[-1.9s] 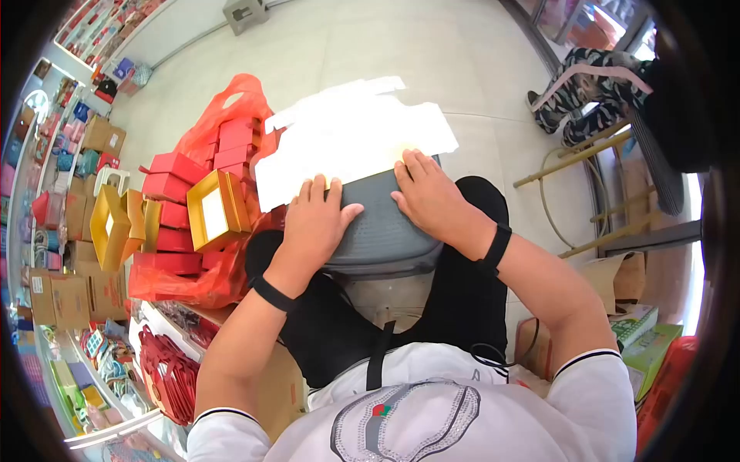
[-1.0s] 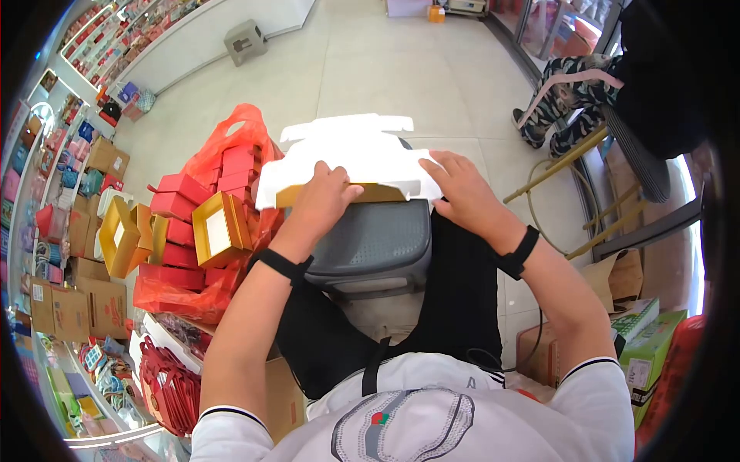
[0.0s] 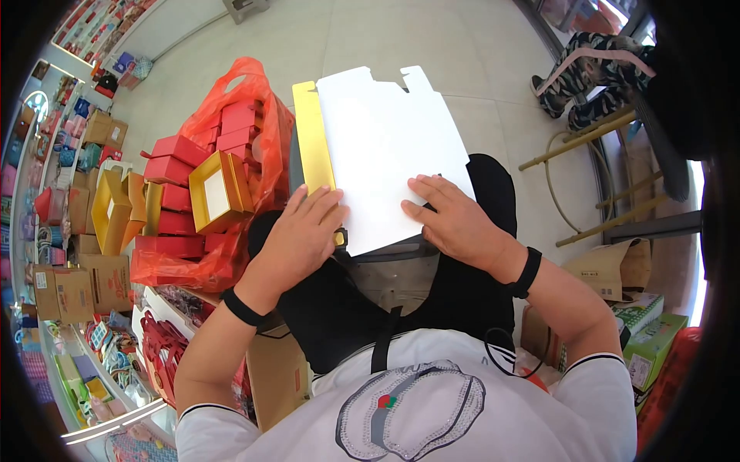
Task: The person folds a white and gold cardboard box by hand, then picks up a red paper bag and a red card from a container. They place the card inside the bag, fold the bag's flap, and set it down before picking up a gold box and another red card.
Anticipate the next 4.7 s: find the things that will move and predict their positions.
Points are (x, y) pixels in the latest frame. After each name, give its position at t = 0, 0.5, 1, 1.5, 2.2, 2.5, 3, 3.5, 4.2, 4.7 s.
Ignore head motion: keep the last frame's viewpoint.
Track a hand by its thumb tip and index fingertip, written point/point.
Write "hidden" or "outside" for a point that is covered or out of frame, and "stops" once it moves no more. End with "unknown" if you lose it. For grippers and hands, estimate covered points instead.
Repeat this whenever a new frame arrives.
white and gold cardboard box: (382, 159) (377, 157) (369, 134) (369, 127) (368, 126) (370, 126) (371, 123) (369, 111) (375, 116) (368, 119)
left hand: (329, 235)/(341, 213) (339, 205)/(340, 196) (354, 205)/(347, 201) (354, 183)/(337, 193) (359, 185)/(336, 188) (363, 191)/(352, 169) (360, 198)/(361, 175) (348, 166)/(343, 150) (375, 191)/(381, 160) (355, 198)/(344, 169)
right hand: (426, 225)/(411, 205) (433, 219)/(413, 199) (411, 196)/(412, 186) (398, 168)/(413, 165) (400, 172)/(406, 163) (401, 172)/(406, 159) (403, 191)/(405, 168) (398, 156)/(407, 146) (391, 197)/(391, 162) (399, 194)/(396, 162)

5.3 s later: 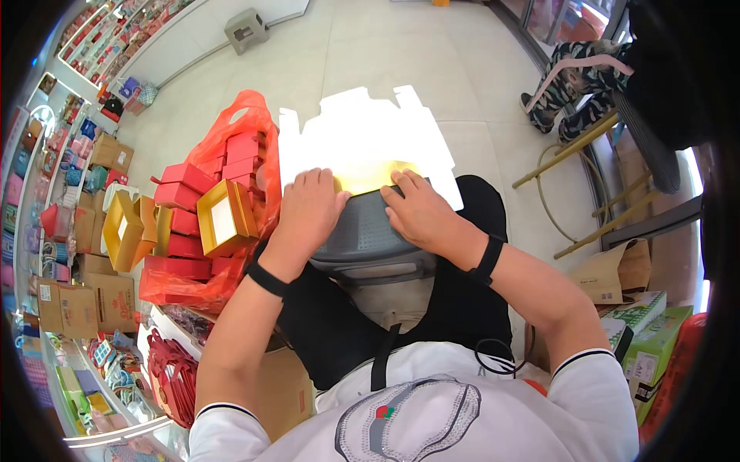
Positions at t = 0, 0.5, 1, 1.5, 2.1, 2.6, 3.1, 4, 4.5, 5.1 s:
white and gold cardboard box: (363, 144) (372, 156) (361, 179) (351, 170) (350, 165) stops
left hand: (346, 198)/(331, 177) (338, 196)/(351, 188) (290, 180)/(297, 170) (340, 244)/(340, 230) (332, 214)/(315, 216) (335, 217)/(317, 224) (338, 218)/(318, 223) (333, 222)/(311, 225) (332, 224)/(314, 227) (343, 233)/(339, 213)
right hand: (390, 213)/(388, 188) (473, 175)/(449, 146) (412, 242)/(402, 223) (396, 232)/(391, 218) (379, 202)/(387, 194) (379, 202)/(390, 196) (381, 203)/(390, 197) (384, 203)/(393, 190) (397, 198)/(402, 187) (395, 196)/(396, 173)

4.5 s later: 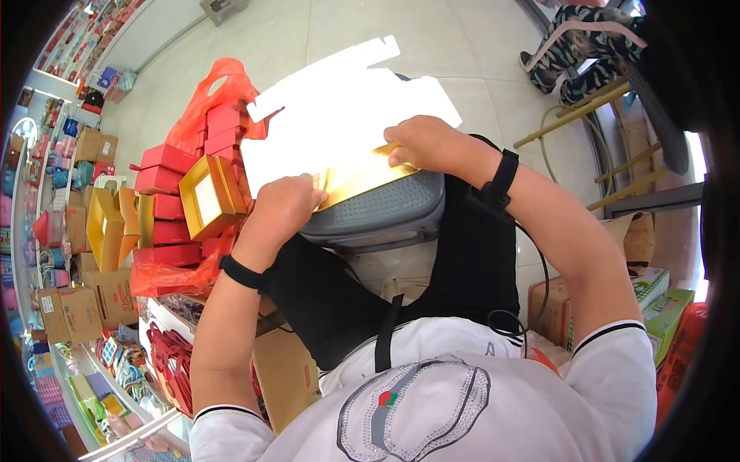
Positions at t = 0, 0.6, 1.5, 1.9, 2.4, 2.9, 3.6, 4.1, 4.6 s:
white and gold cardboard box: (342, 127) (341, 126) (338, 112) (337, 111) (336, 117) (339, 116) (338, 99) (346, 123) (329, 139)
left hand: (323, 195)/(303, 199) (336, 204)/(330, 183) (321, 177)/(315, 171) (320, 167)/(305, 152) (366, 196)/(353, 160) (376, 199)/(356, 158) (340, 154)/(347, 140) (292, 157)/(305, 150) (319, 206)/(316, 196)
right hand: (394, 162)/(400, 150) (392, 159)/(392, 134) (391, 149)/(379, 143) (381, 138)/(373, 125) (386, 175)/(370, 151) (386, 182)/(374, 149) (465, 126)/(443, 95) (418, 197)/(412, 189) (392, 219)/(386, 209)

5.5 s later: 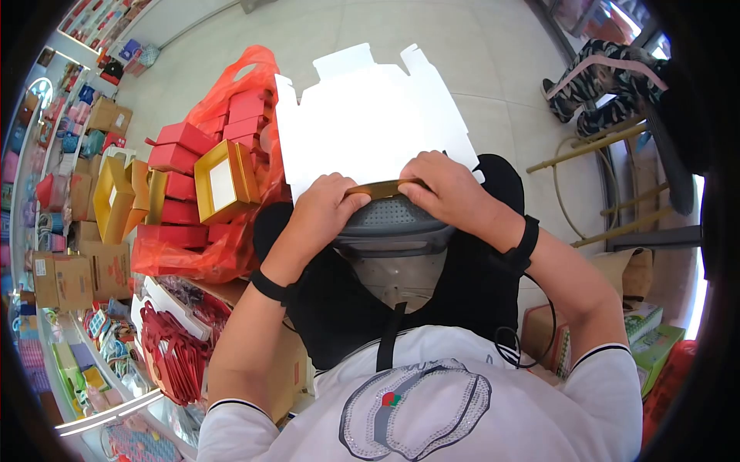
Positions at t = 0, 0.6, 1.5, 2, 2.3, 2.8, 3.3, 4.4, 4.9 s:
left hand: (363, 200)/(355, 193) (362, 181)/(340, 187) (361, 176)/(338, 186) (360, 176)/(339, 185) (360, 177)/(339, 186) (361, 176)/(339, 183) (367, 185)/(361, 173) (358, 184)/(362, 170) (359, 181)/(366, 162)
right hand: (404, 191)/(407, 181) (400, 170)/(411, 164) (395, 194)/(394, 188) (410, 188)/(414, 179) (400, 160)/(412, 147) (397, 154)/(409, 147) (399, 157)/(407, 146) (411, 175)/(412, 169) (413, 167)/(408, 154)

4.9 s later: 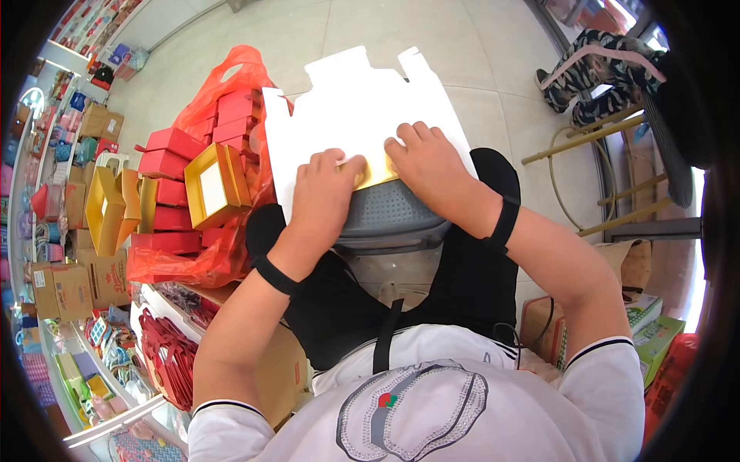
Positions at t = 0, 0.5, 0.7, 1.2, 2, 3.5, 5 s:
white and gold cardboard box: (363, 120) (365, 126) (364, 125) (362, 128) (362, 132) (368, 171) (363, 154)
left hand: (349, 181)/(355, 162) (387, 218)/(375, 181) (382, 214)/(372, 179) (368, 221)/(352, 190) (351, 199)/(344, 172) (319, 242)/(331, 207) (363, 207)/(365, 196)
right hand: (404, 165)/(399, 152) (397, 217)/(388, 180) (400, 214)/(388, 180) (401, 214)/(389, 183) (466, 135)/(452, 134) (444, 211)/(414, 178) (411, 193)/(403, 179)

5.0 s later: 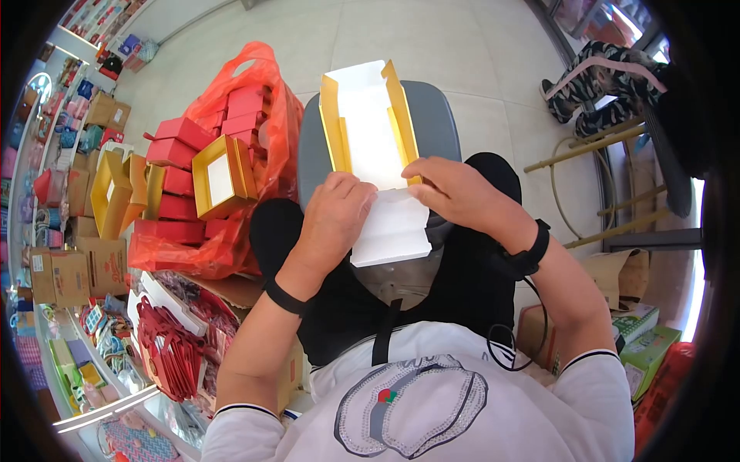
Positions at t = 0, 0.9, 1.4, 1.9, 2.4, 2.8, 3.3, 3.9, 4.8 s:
white and gold cardboard box: (372, 150) (370, 145) (380, 140) (388, 148) (391, 144) (391, 135) (391, 129) (391, 131) (381, 144)
left hand: (370, 202)/(373, 191) (342, 252)/(341, 219) (332, 219)/(345, 189) (354, 221)/(397, 196) (352, 218)/(397, 196) (372, 209)/(393, 192) (386, 194)/(372, 149) (383, 211)/(385, 192) (405, 198)/(387, 170)
right hand: (417, 190)/(410, 176) (414, 190)/(419, 189) (415, 190)/(421, 188) (437, 203)/(435, 199) (441, 219)/(429, 199) (432, 203)/(430, 195) (423, 191)/(433, 165) (427, 208)/(435, 192) (393, 254)/(391, 220)

